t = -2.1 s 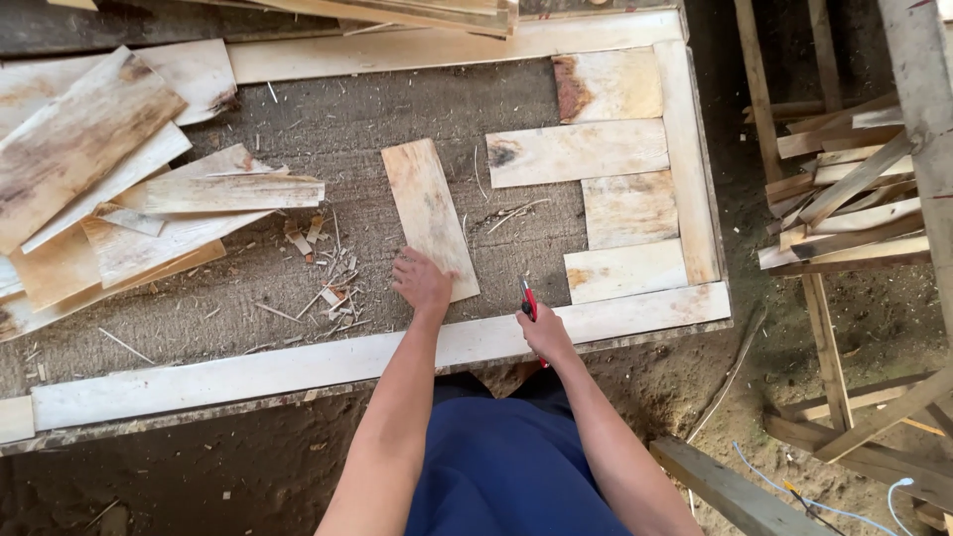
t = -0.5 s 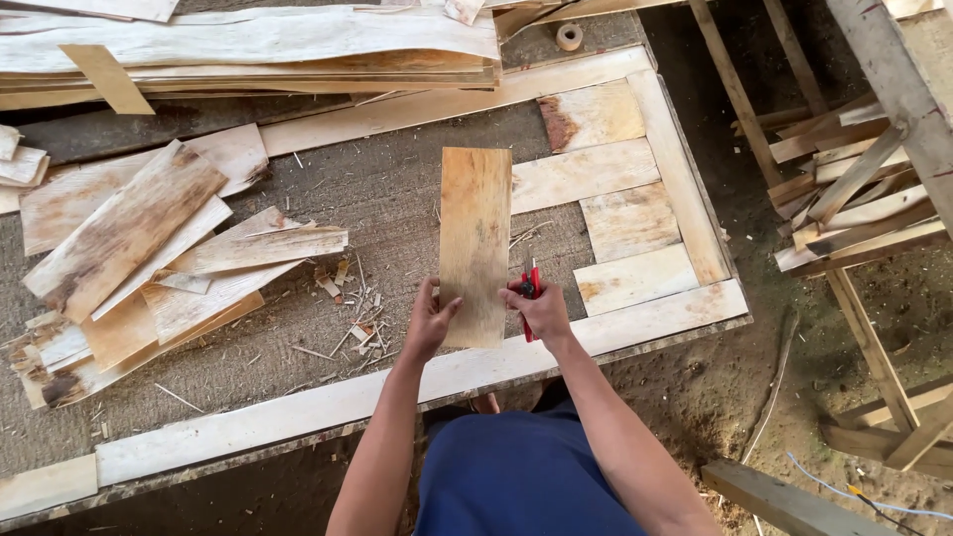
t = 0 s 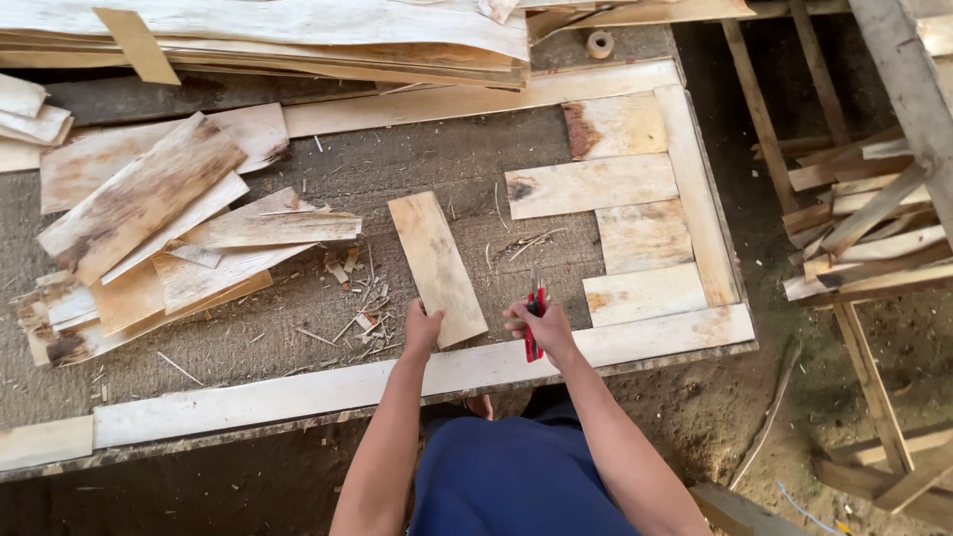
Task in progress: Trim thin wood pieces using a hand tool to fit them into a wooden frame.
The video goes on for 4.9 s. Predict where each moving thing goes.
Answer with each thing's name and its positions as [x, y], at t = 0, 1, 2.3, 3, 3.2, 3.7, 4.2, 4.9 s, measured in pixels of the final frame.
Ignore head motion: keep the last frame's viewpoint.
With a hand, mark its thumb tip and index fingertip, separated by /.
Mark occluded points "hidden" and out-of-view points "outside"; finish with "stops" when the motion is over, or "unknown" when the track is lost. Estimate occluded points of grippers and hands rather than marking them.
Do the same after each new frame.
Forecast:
rectangular wood veneer piece: [436, 268] [495, 299] stops
red utility knife: [535, 311] [587, 303] [590, 293] stops
left hand: [446, 308]/[432, 303] [432, 305]/[414, 296] [432, 323]/[423, 315] [433, 325]/[423, 316] [434, 326]/[424, 316] [441, 335]/[423, 316] [448, 341]/[423, 310] [449, 341]/[424, 311]
right hand: [511, 304]/[509, 307] [568, 304]/[576, 308] [575, 299]/[573, 296] stops

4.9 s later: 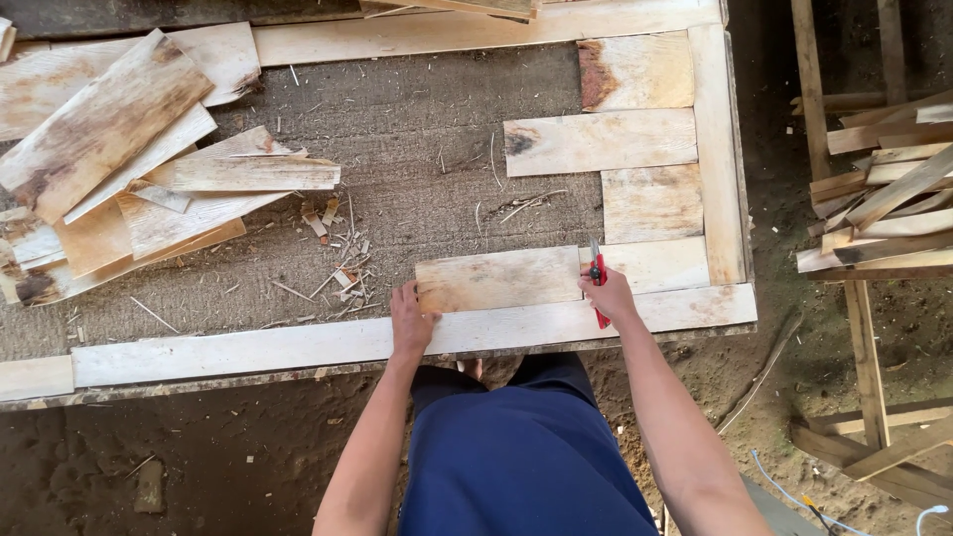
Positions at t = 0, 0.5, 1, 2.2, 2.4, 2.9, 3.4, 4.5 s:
rectangular wood veneer piece: [499, 278] [499, 281] [492, 253] [440, 219] [440, 220] [442, 221] stops
red utility knife: [599, 275] [599, 274] [592, 261] [532, 238] [533, 224] [536, 222] [531, 226] [512, 203]
left hand: [441, 316]/[416, 284] [442, 318]/[417, 286] [416, 255]/[403, 236] [452, 276]/[418, 260] [450, 278]/[413, 263] [455, 278]/[416, 256] stops
right hand: [581, 284]/[583, 273] [582, 284]/[581, 276] [573, 264]/[577, 260] [511, 243]/[518, 250] [507, 233]/[516, 241] [515, 232]/[519, 237] [504, 240]/[513, 242] [490, 215]/[497, 222]

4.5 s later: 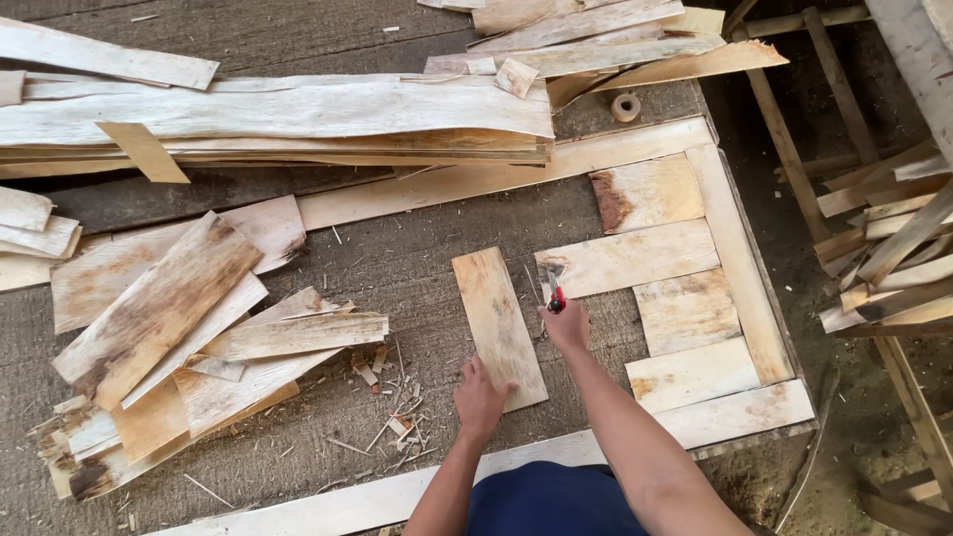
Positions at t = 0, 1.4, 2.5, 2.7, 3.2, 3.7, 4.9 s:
rectangular wood veneer piece: [499, 331] [500, 314] [504, 324] [498, 337] [503, 330] [484, 333] [477, 345]
red utility knife: [557, 299] [554, 345] [565, 316] [555, 319] [558, 317] [554, 333] [511, 334]
left hand: [519, 383]/[477, 361] [496, 383]/[487, 372] [511, 360]/[498, 331] [511, 356]/[500, 335] [514, 348]/[501, 335] [502, 348]/[484, 334] [467, 353]/[446, 329]
right hand: [537, 314]/[544, 319] [536, 359]/[540, 355] [542, 322]/[542, 316] [525, 330]/[533, 324] [521, 332]/[533, 325] [529, 338]/[532, 334] [502, 357]/[511, 357]

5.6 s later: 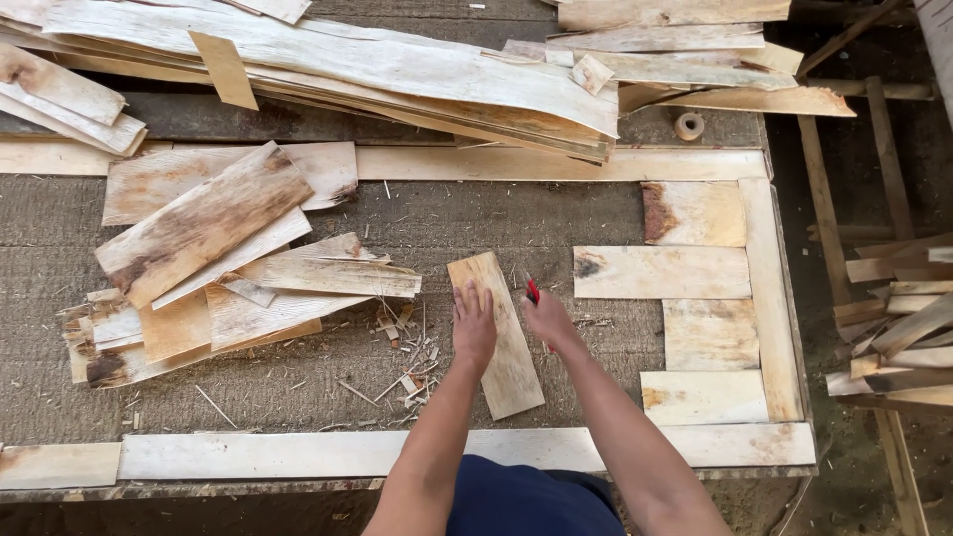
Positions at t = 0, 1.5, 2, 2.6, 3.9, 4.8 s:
red utility knife: [533, 296] [505, 274] [509, 280] [513, 289] [532, 321] [507, 277]
right hand: [519, 305]/[524, 316] [493, 288]/[507, 295] [496, 296]/[511, 303] [500, 304]/[512, 310] [516, 327]/[525, 339] [494, 294]/[506, 303]

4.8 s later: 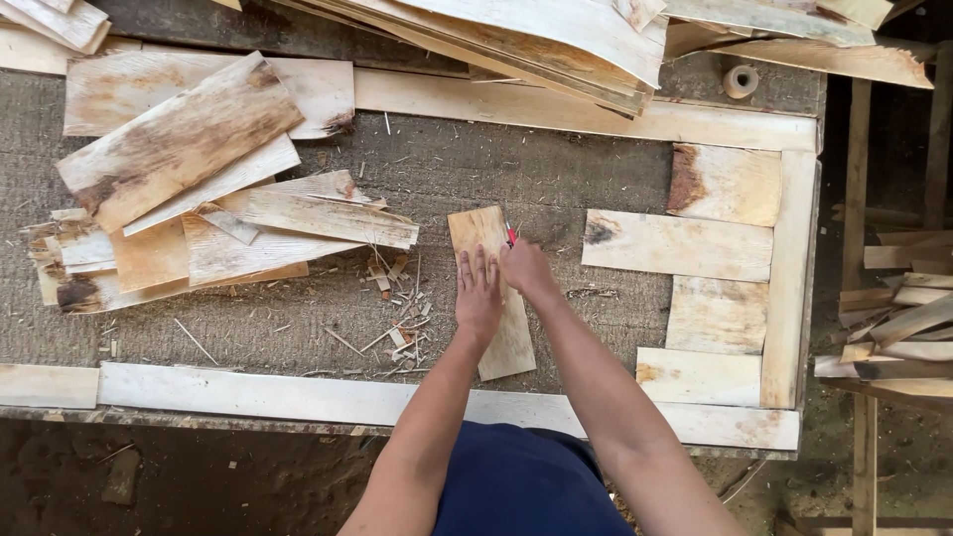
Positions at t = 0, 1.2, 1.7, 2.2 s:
red utility knife: [512, 238] [525, 282] [538, 309] [544, 299]
right hand: [496, 256]/[507, 266] [514, 294]/[522, 301] [530, 316]/[538, 322] [531, 311]/[539, 320]

